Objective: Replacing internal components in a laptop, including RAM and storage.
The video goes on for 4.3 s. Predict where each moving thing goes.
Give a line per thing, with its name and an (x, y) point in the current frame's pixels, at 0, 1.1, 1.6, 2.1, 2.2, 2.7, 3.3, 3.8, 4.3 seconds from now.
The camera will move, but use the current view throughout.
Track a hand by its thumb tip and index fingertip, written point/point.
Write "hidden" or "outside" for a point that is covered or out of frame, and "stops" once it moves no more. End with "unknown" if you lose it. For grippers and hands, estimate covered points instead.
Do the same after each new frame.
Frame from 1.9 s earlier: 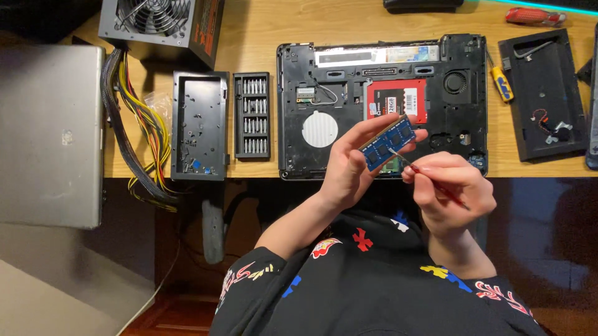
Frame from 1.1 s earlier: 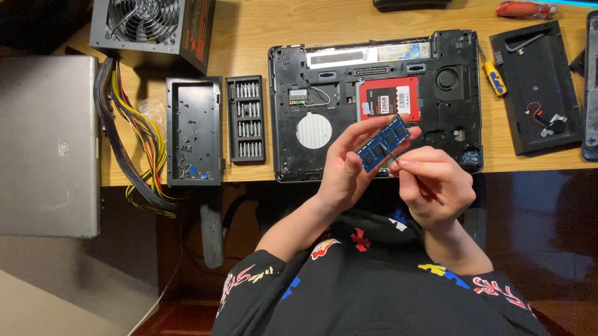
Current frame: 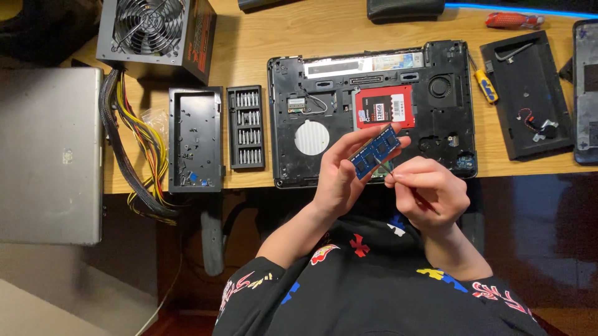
left hand: (342, 168)/(380, 127) (344, 177)/(379, 132) stops
right hand: (396, 175)/(401, 174) (393, 180)/(400, 179) (394, 182)/(403, 180) (395, 183)/(404, 181) (395, 181)/(403, 179) (396, 180)/(402, 178) (395, 181)/(402, 179) (395, 179)/(403, 178) (407, 171)/(413, 170)

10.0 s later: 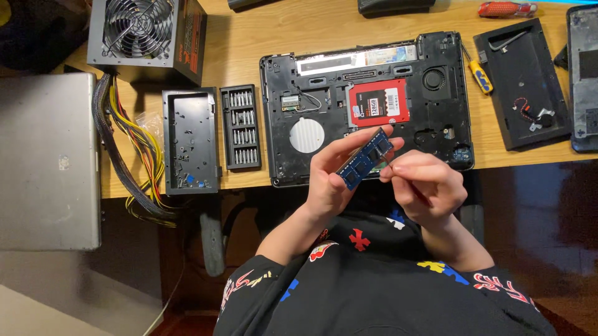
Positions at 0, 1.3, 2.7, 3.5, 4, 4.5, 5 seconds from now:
blue RAM module: (365, 159) (362, 158) (360, 159) (362, 157) (365, 147) (364, 149) (363, 157)
left hand: (333, 184)/(371, 132) (333, 183)/(370, 131) (330, 184)/(368, 131) (324, 172)/(372, 129) (361, 161)/(380, 140) (367, 165)/(368, 129) (366, 173)/(362, 140)
right hand: (396, 169)/(403, 167) (396, 169)/(403, 168) (398, 172)/(403, 169) (399, 166)/(403, 164) (407, 160)/(407, 157) (397, 165)/(398, 161) (390, 173)/(393, 166)

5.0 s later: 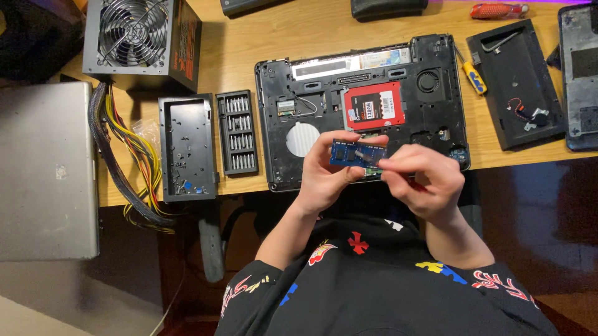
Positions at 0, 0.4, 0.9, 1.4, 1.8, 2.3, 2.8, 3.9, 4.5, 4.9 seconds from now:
thin red-handled metal tool: (388, 171) (395, 168) (390, 167) (388, 167) (388, 168) (386, 170) (388, 168) (404, 164) (394, 169) (393, 170)
left hand: (361, 170)/(356, 137) (363, 173)/(354, 142) (370, 177)/(352, 151) (368, 175)/(348, 150) stops
right hand: (386, 170)/(388, 163) (387, 165)/(390, 158) (387, 163)/(390, 157) (390, 162)/(395, 156) (387, 163)/(393, 157) (383, 165)/(390, 161) (379, 168)/(388, 163) (396, 158)/(402, 153) (386, 164)/(395, 160) (388, 163)/(396, 158)

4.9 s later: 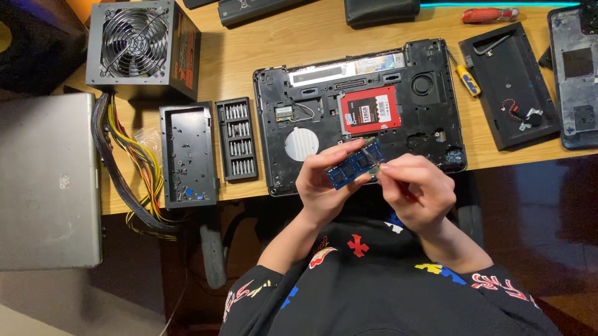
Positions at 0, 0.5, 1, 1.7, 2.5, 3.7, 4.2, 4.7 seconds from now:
blue RAM module: (354, 164) (337, 163) (346, 162) (374, 168) (382, 172) (357, 164) (342, 128) (315, 78)
thin red-handled metal tool: (389, 175) (420, 152) (403, 181) (422, 164) (410, 155) (394, 199) (383, 129) (358, 65)
left hand: (366, 181)/(344, 156) (354, 169)/(342, 158) (365, 166)/(368, 162) (373, 175)/(377, 152) (379, 193)/(371, 161) (359, 185)/(335, 164) (346, 158)/(316, 129) (320, 114)/(310, 32)
right hand: (385, 169)/(392, 163) (425, 160)/(427, 157) (416, 190)/(412, 175) (424, 164)/(411, 146) (401, 157)/(397, 164) (381, 184)/(383, 173) (352, 123)/(342, 119) (326, 75)/(333, 82)

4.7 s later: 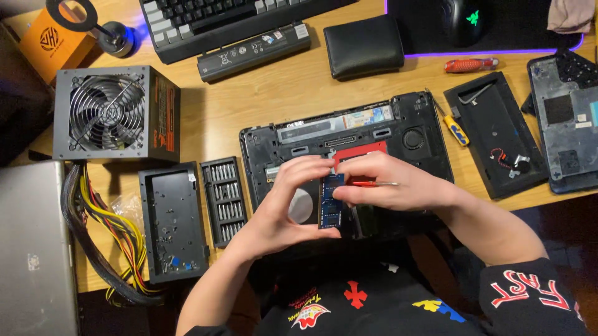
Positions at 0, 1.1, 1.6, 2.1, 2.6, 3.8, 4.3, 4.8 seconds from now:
blue RAM module: (331, 200) (328, 150) stops
thin red-handled metal tool: (370, 184) (364, 157) (364, 162) (364, 167) (363, 164) (366, 163) (361, 167) (361, 161)
left hand: (338, 234)/(327, 169) (335, 178)/(319, 124) (336, 180)/(317, 122) (336, 180)/(317, 123) (336, 182)/(317, 125) (336, 180)/(317, 123) (332, 178)/(314, 122) (332, 176)/(312, 121)
right hand: (340, 195)/(346, 195) (348, 167)/(348, 157) (345, 170)/(347, 160) (347, 172)/(346, 162) (345, 175)/(345, 166) (349, 173)/(348, 163) (346, 177)/(343, 165) (352, 169)/(343, 158)

